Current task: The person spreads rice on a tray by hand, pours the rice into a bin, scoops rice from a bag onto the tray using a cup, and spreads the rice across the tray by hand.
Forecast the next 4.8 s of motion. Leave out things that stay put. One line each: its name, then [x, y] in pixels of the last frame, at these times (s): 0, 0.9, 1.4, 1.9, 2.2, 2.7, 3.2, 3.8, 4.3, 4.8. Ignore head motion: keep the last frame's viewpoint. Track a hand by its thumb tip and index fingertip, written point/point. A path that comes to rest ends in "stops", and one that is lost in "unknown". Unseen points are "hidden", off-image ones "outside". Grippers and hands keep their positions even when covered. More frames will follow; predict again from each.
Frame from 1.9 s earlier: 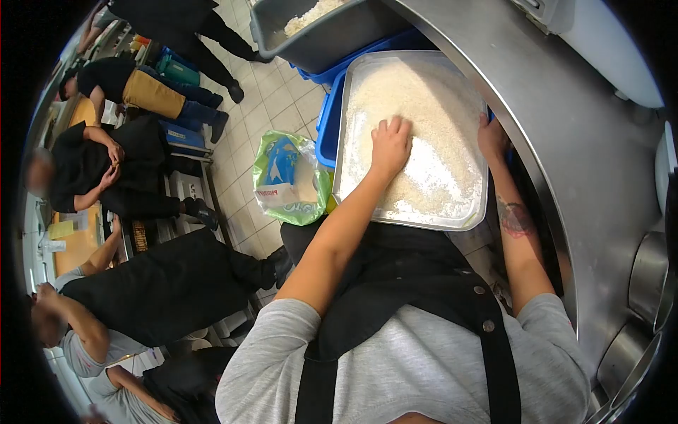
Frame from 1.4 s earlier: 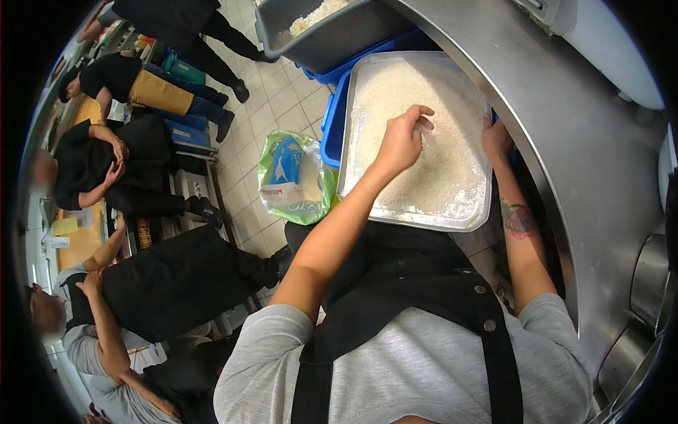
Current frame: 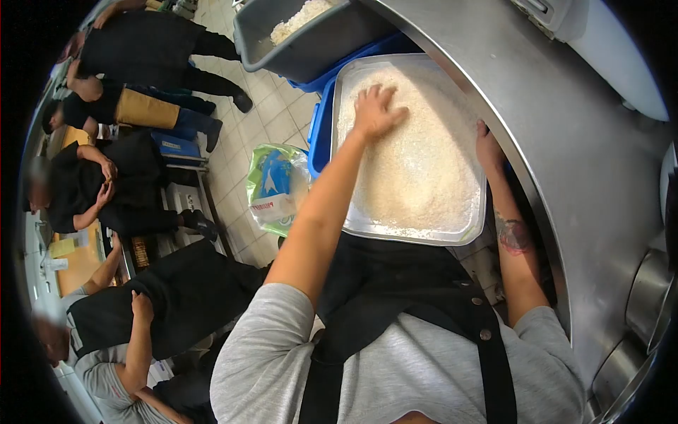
left hand: [402, 106]/[394, 90] [450, 150]/[450, 122] [432, 117]/[430, 104] [410, 130]/[425, 114] [408, 125]/[424, 94] [375, 93]/[353, 82] [417, 192]/[417, 162] [404, 149]/[403, 135] [401, 131]/[405, 99] [450, 176]/[454, 146]
right hand: [477, 127]/[493, 116] [485, 119]/[493, 113] [488, 124]/[496, 116] [496, 135]/[502, 123] [482, 138]/[489, 127] [485, 117]/[493, 114] stops

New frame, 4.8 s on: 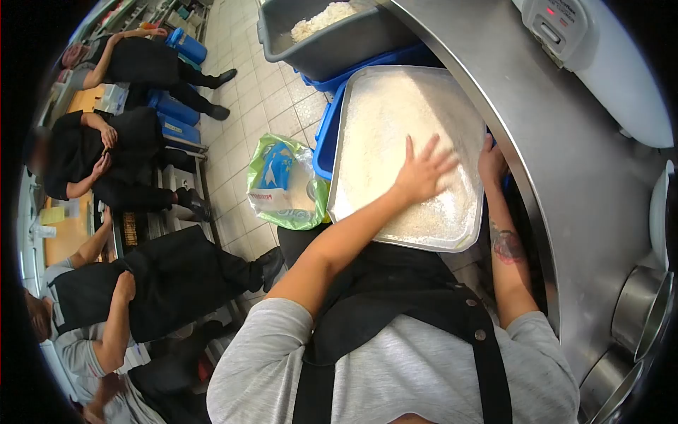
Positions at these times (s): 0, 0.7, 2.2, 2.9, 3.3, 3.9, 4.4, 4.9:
left hand: [450, 185]/[457, 158] [422, 158]/[436, 145] [410, 224]/[425, 191] [402, 178]/[407, 165] [412, 160]/[421, 139] [424, 156]/[426, 136] [405, 164]/[414, 149] [422, 146]/[440, 129]

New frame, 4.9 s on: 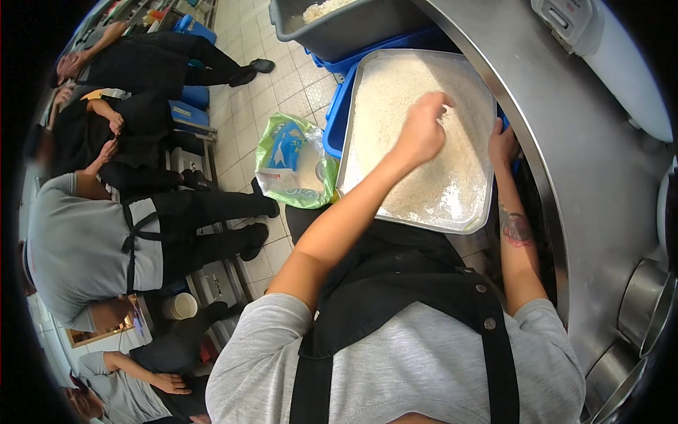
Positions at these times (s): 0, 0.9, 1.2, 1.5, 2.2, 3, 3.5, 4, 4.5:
left hand: [433, 123]/[451, 107] [418, 145]/[420, 140] [423, 123]/[439, 108] [422, 143]/[424, 123] [418, 124]/[414, 107] [417, 136]/[419, 122] [407, 139]/[416, 117] [460, 183]/[471, 161] [424, 165]/[426, 157]

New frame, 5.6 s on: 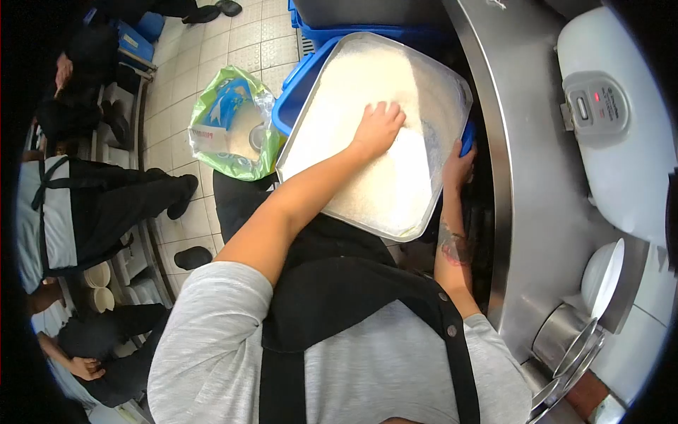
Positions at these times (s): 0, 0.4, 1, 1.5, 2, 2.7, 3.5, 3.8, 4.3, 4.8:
left hand: [396, 129]/[398, 118] [411, 108]/[423, 95] [391, 145]/[398, 141] [373, 71]/[367, 50] [393, 135]/[407, 122] [430, 125]/[435, 106] [394, 57]/[386, 44] [419, 83]/[419, 66] [409, 93]/[415, 81] [452, 131]/[463, 112]

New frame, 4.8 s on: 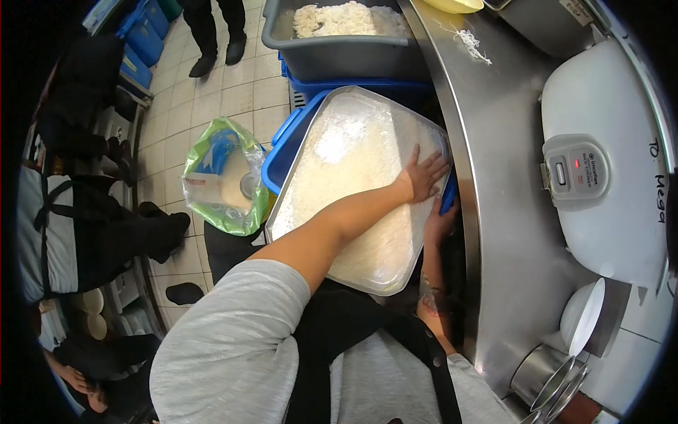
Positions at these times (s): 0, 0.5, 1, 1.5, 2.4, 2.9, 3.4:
uncooked white rice: [362, 194] [358, 200] [357, 213] [359, 203] [369, 207] [361, 193] [360, 193]
left hand: [434, 188]/[445, 167] [370, 169]/[371, 158] [401, 173]/[417, 159] [364, 249]/[390, 230] [389, 198]/[406, 183] [408, 245]/[423, 220] [370, 214]/[376, 207]

